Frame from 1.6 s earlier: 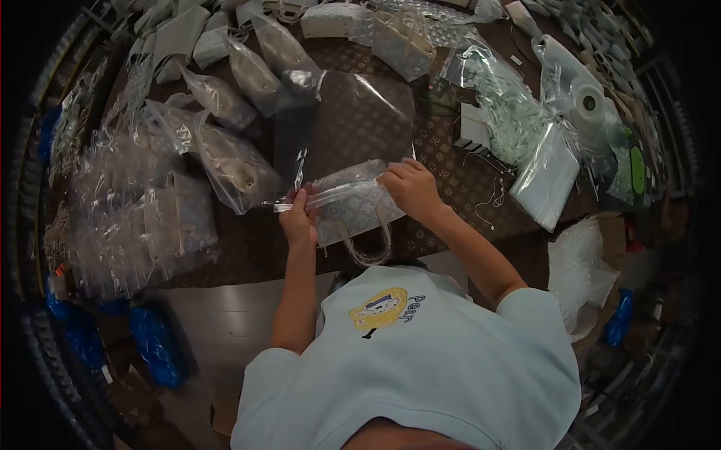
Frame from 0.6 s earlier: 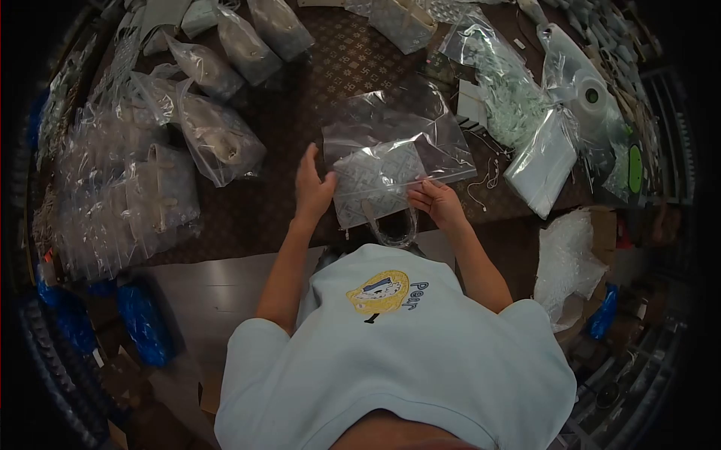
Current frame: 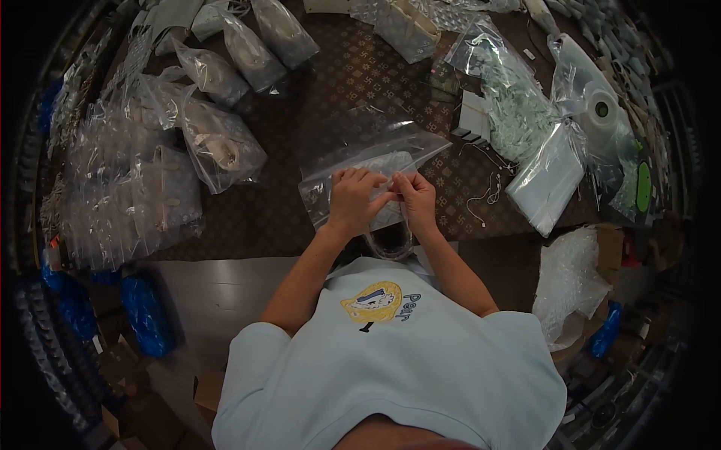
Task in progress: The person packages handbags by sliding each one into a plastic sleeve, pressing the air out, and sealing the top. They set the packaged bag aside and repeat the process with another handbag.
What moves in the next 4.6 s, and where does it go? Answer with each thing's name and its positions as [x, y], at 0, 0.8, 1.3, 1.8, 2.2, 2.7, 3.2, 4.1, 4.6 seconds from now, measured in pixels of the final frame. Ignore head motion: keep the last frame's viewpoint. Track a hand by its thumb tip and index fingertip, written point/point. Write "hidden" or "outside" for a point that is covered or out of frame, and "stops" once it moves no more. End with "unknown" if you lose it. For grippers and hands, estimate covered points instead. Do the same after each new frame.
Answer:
white patterned handbag: [374, 189] [374, 189] [374, 189] [374, 189] [374, 189] [374, 189] [374, 189] [369, 202] [354, 164]
clear plastic zip sleeve: [370, 155] [365, 151] [334, 170] [342, 158] [345, 141] [344, 103] [353, 122] [350, 147] [355, 157]
left hand: [393, 198]/[385, 178] [362, 196]/[361, 190] [336, 175]/[334, 174] [287, 187]/[286, 186] [267, 159]/[263, 159] [296, 157]/[298, 152] [307, 167]/[326, 169] [318, 201]/[320, 207] [293, 162]/[295, 169]
right hand: [398, 173]/[395, 183] [373, 186]/[365, 184] [364, 201]/[374, 196] [414, 158]/[417, 158] [423, 112]/[434, 119] [406, 132]/[402, 129] [413, 149]/[406, 156] [420, 176]/[416, 176] [441, 148]/[437, 164]

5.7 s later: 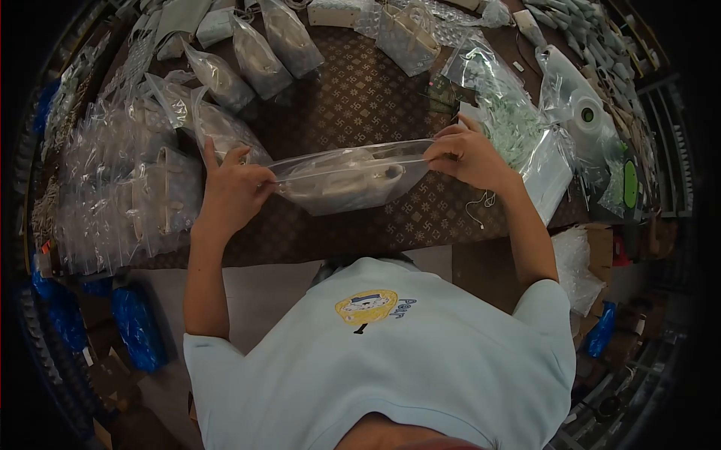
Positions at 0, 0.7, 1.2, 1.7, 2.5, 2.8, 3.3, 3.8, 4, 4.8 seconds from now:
white patterned handbag: [351, 183] [352, 181] [344, 175] [332, 179] [357, 202] [354, 195] [350, 223] [331, 220] [324, 219] [270, 123]
clear plastic zip sleeve: [351, 175] [350, 175] [337, 170] [327, 173] [362, 198] [359, 189] [353, 216] [332, 215] [326, 213] [267, 114]
left hand: [269, 185]/[269, 184] [261, 197]/[260, 185] [426, 153]/[422, 146] [421, 150]/[415, 154] [296, 158]/[296, 157] [304, 192]/[279, 171] [340, 180]/[313, 140] [297, 176]/[295, 178] [278, 172]/[275, 175] [284, 210]/[283, 202]
right hand: [442, 166]/[438, 157] [433, 151]/[434, 142] [435, 153]/[437, 148] [434, 153]/[438, 149] [459, 225]/[463, 221] [417, 148]/[401, 156] [355, 199]/[343, 174] [358, 197]/[361, 198] [349, 200]/[352, 201] [267, 103]/[278, 94]

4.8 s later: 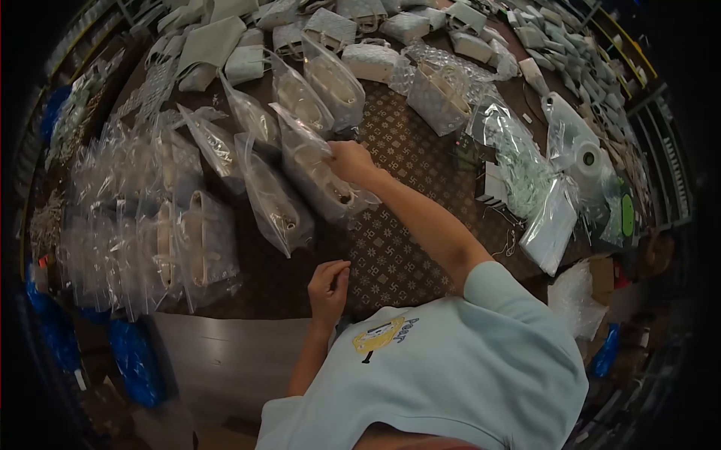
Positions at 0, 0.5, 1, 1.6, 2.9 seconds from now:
white patterned handbag: [438, 101] [436, 100] [431, 247] [419, 253] [487, 248]
clear plastic zip sleeve: hidden hidden hidden [572, 226] [486, 165]
left hand: [346, 271]/[346, 264] [366, 276]/[368, 271] [394, 242]/[395, 244] [405, 259]/[387, 246] [477, 148]/[465, 135]
right hand: [321, 161]/[330, 151] [447, 117]/[454, 105] [481, 275]/[478, 273] [551, 235]/[552, 241] [511, 188]/[516, 177]

